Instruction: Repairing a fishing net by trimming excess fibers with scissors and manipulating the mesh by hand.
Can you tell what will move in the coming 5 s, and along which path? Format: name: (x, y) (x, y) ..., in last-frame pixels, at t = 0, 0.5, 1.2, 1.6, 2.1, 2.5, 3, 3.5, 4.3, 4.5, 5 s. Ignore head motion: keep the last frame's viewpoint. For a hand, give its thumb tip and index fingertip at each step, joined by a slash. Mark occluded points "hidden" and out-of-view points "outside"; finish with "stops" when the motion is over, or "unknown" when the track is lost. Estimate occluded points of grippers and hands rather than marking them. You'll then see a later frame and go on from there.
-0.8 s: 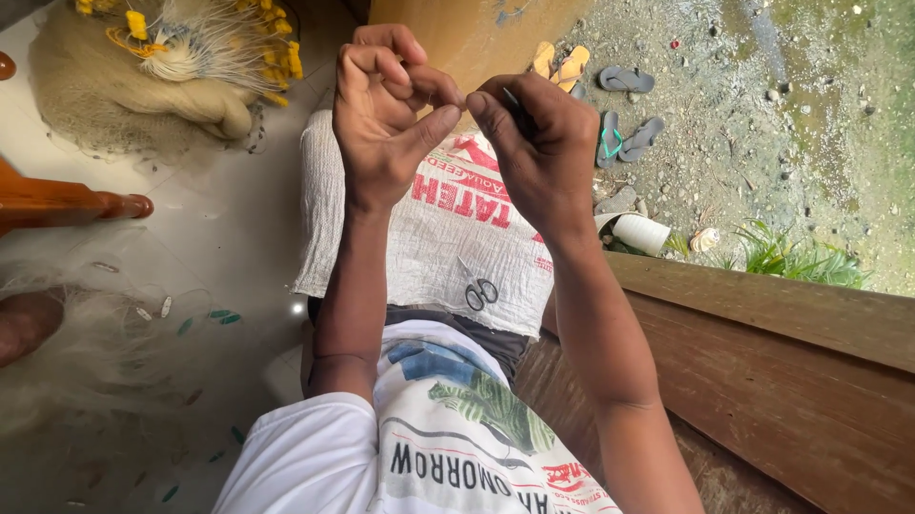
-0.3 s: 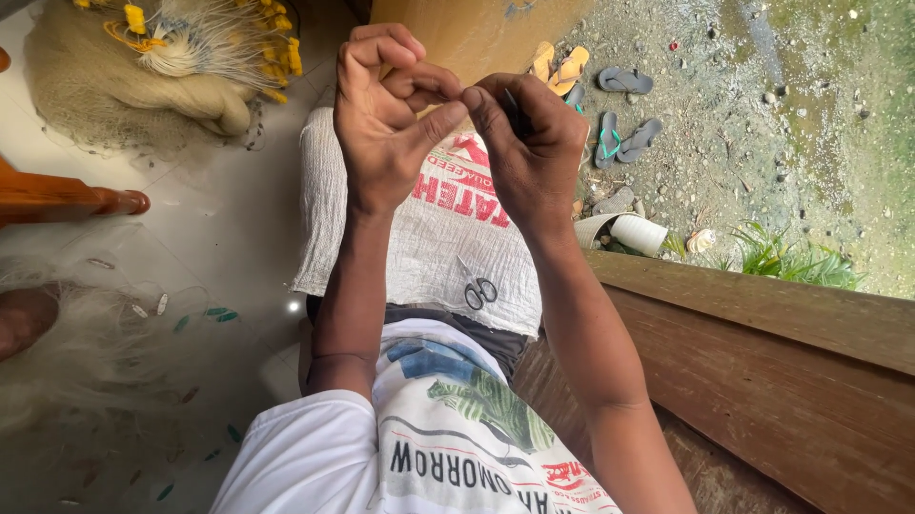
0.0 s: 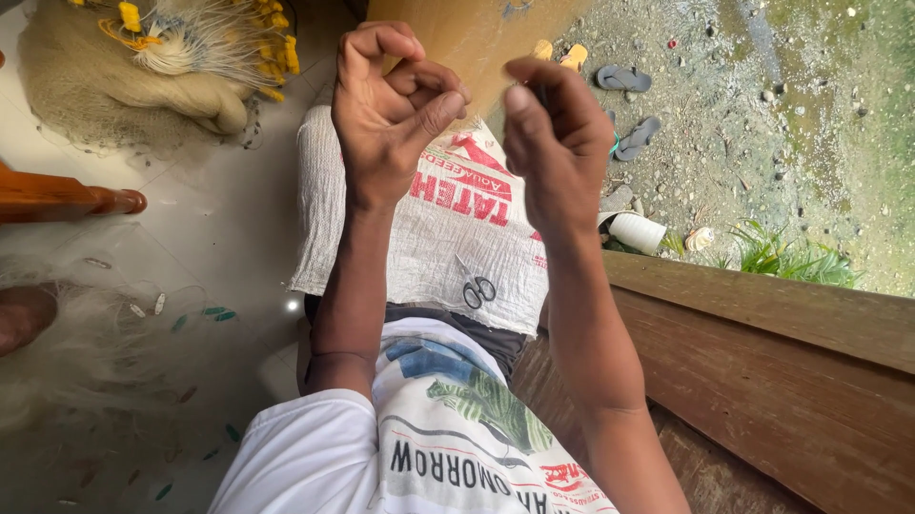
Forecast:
small dark netting needle: (508, 103) (498, 95) (489, 96) (475, 99) (499, 109) (510, 137) hidden hidden (479, 105) (485, 105) (491, 93)
left hand: (463, 97)/(407, 54) (466, 93)/(403, 56) (472, 98)/(416, 58) (475, 92)/(422, 59) (469, 92)/(416, 62) (471, 91)/(420, 60) (467, 97)/(420, 61) (466, 99)/(414, 64) (458, 97)/(410, 64) (467, 100)/(418, 67) (479, 98)/(429, 67)
right hand: (512, 96)/(507, 72) (504, 100)/(500, 80) (495, 101)/(512, 45) (465, 131)/(468, 106) (504, 112)/(492, 96) (538, 135)/(541, 123) (485, 108)/(483, 93) (548, 128)/(540, 117) (482, 113)/(479, 100) (486, 110)/(492, 99) (487, 103)/(494, 85)

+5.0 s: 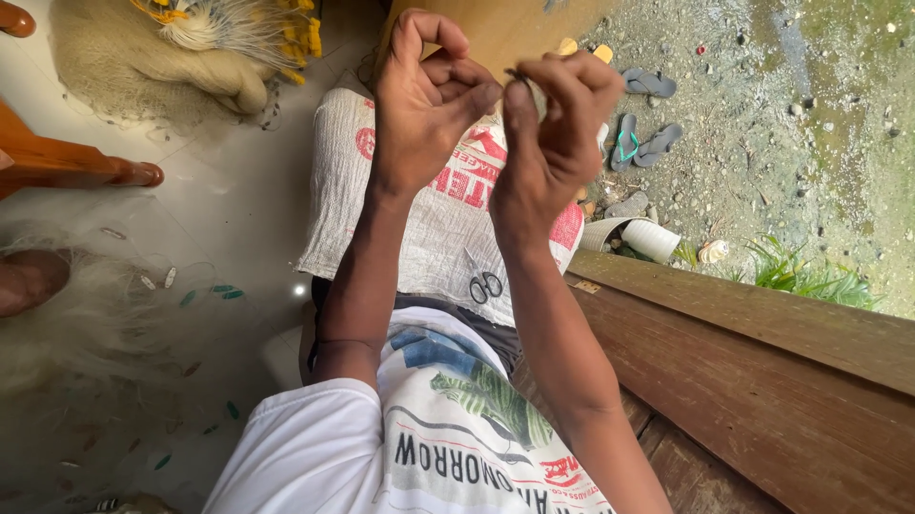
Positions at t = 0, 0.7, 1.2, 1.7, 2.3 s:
small dark netting needle: (518, 77) (541, 180) (546, 101) (543, 132) (540, 164)
right hand: (513, 87)/(522, 69) (562, 155)/(541, 145) (509, 74)/(508, 75) (525, 109)/(522, 107) (500, 143)/(500, 150)

